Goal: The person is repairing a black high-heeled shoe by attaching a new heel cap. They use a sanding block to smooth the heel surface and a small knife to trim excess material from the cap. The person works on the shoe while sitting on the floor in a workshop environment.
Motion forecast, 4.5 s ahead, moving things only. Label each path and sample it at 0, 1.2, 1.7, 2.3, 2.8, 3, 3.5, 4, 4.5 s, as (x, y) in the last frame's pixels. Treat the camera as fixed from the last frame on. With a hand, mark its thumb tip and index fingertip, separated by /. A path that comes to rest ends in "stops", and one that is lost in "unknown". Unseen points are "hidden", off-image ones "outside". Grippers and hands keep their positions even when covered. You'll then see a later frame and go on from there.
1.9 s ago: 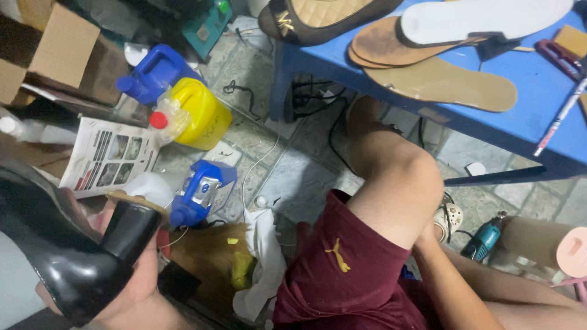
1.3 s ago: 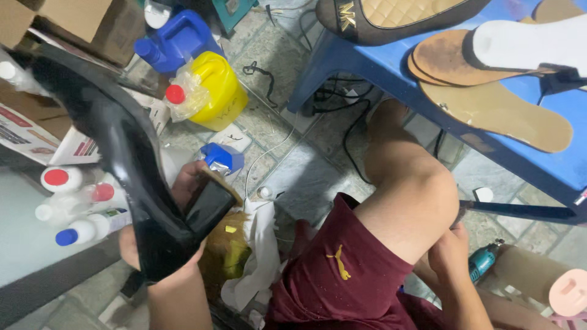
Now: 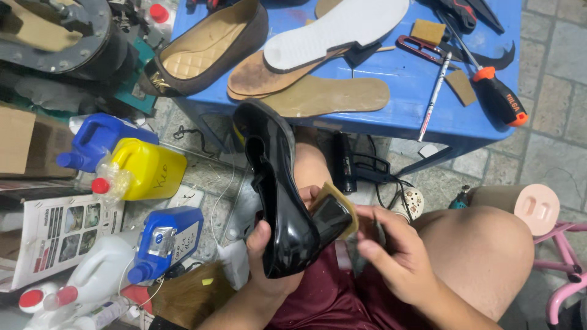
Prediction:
black high-heeled shoe: (283, 197) (288, 194) (299, 212) (308, 226) (317, 247) (333, 256) (329, 245) (329, 251) (331, 252)
small knife: (379, 235) (373, 214) (357, 181) (357, 185) (367, 225) (378, 227) (378, 220) (381, 229) (381, 232)
left hand: (263, 221)/(314, 192) (330, 228)/(290, 199) (299, 225)/(283, 207) (289, 238)/(321, 176) (279, 197)/(304, 163) (301, 208)/(326, 171) (327, 214)/(334, 171) (339, 228)/(336, 187) (334, 222)/(340, 188)
right hand: (363, 243)/(356, 212) (349, 229)/(346, 197) (342, 190)/(330, 176) (341, 193)/(328, 182) (364, 230)/(358, 209) (371, 233)/(370, 211) (378, 226)/(379, 205) (376, 233)/(380, 208) (377, 234)/(382, 210)

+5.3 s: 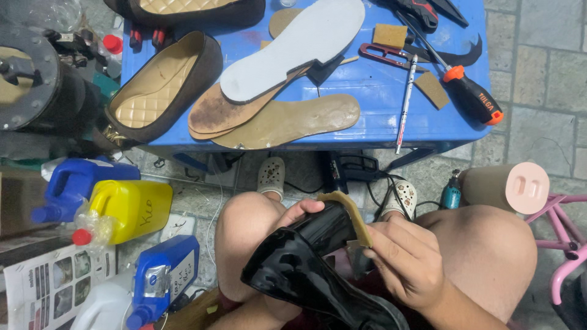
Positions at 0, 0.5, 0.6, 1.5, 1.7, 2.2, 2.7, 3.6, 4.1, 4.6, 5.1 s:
small knife: (363, 245) (365, 246) (364, 246) (367, 245) (366, 245) (363, 233) (357, 228) (362, 235) (364, 237) stops
left hand: (319, 247)/(322, 206) (336, 257)/(325, 212) (338, 257)/(327, 213) (338, 256)/(334, 216) (347, 261)/(333, 217) (330, 255)/(325, 208) (320, 246)/(319, 199) (343, 256)/(330, 211) (343, 256)/(334, 214) (344, 259)/(336, 218) (342, 257)/(340, 223)
right hand: (360, 248)/(361, 223) (366, 249)/(363, 225) (366, 248)/(364, 226) (368, 245)/(366, 224) (368, 246)/(365, 224) (367, 238)/(363, 216) (367, 235)/(361, 211) (372, 239)/(364, 215) stops

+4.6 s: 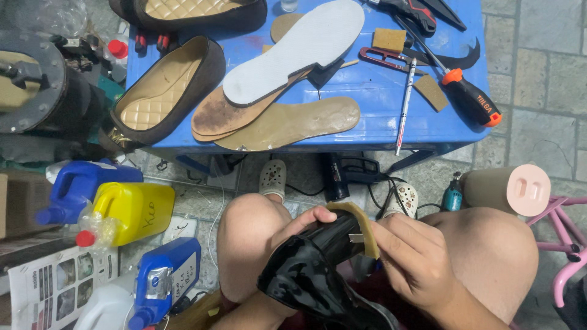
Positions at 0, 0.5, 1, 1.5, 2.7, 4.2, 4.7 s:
black high-heeled shoe: (314, 281) (315, 285) (317, 285) (321, 260) (323, 260) (322, 273) (313, 248)
small knife: (364, 239) (366, 239) (367, 236) (382, 218) (378, 224) (372, 243) (369, 221)
left hand: (344, 260)/(336, 219) (341, 257)/(340, 224) (342, 259)/(341, 227) (336, 228)/(346, 168) (334, 213)/(358, 196) (337, 281)/(367, 215) (326, 245)/(348, 196)
right hand: (375, 242)/(366, 218) (375, 243)/(366, 219) (375, 243)/(367, 218) (388, 224)/(383, 201) (384, 232)/(377, 206) (382, 251)/(370, 227) (378, 228)/(369, 206)

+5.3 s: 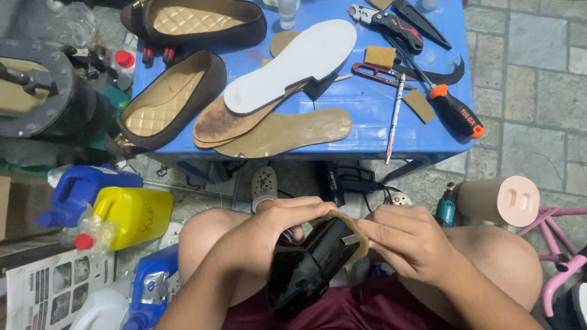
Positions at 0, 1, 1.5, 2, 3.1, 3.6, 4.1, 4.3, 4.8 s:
black high-heeled shoe: (305, 266) (309, 275) (308, 277) (309, 276) (316, 261) (318, 273) (319, 275) stops
small knife: (358, 238) (358, 245) (358, 244) (358, 241) (364, 228) (360, 242) stops
left hand: (314, 254)/(334, 208) (317, 260)/(343, 219) (321, 259)/(346, 221) (326, 258)/(346, 220) (321, 261)/(346, 214) (324, 272)/(347, 226) (327, 273)/(349, 232) (325, 273)/(349, 232) (327, 275)/(349, 237)
right hand: (364, 244)/(355, 221) (366, 250)/(355, 229) (367, 250)/(355, 229) (368, 249)/(356, 227) (380, 238)/(364, 216) (374, 246)/(361, 226) stops

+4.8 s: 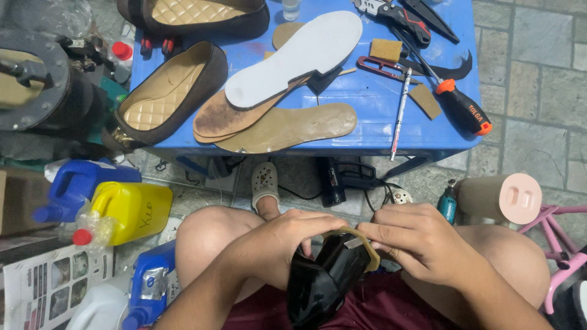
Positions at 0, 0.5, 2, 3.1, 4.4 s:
black high-heeled shoe: (322, 277) (319, 277) (278, 266) (285, 253) (285, 266)
small knife: (360, 242) (363, 242) (317, 235) (326, 225) (328, 241)
left hand: (328, 274)/(351, 236) (323, 273)/(352, 225) (267, 268)/(304, 221) (276, 252)/(306, 213) (277, 258)/(308, 229)
right hand: (375, 247)/(357, 227) (376, 246)/(362, 227) (330, 237)/(315, 221) (334, 228)/(323, 214) (340, 244)/(324, 229)

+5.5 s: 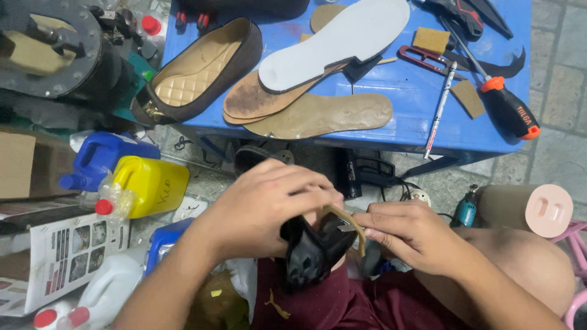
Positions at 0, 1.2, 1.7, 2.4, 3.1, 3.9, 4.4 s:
black high-heeled shoe: (305, 243) (282, 199) (275, 206) (305, 160) (307, 149) stops
small knife: (354, 227) (341, 240) (331, 251) (350, 214) stops
left hand: (290, 235)/(325, 200) (331, 243)/(307, 233) (318, 272)/(280, 277) (335, 222)/(311, 200) (342, 212)/(313, 203) (341, 208)/(314, 207) (343, 210)/(315, 211)
right hand: (371, 233)/(353, 218) (357, 249)/(345, 227) (349, 260)/(336, 239) (363, 223)/(355, 201) stops

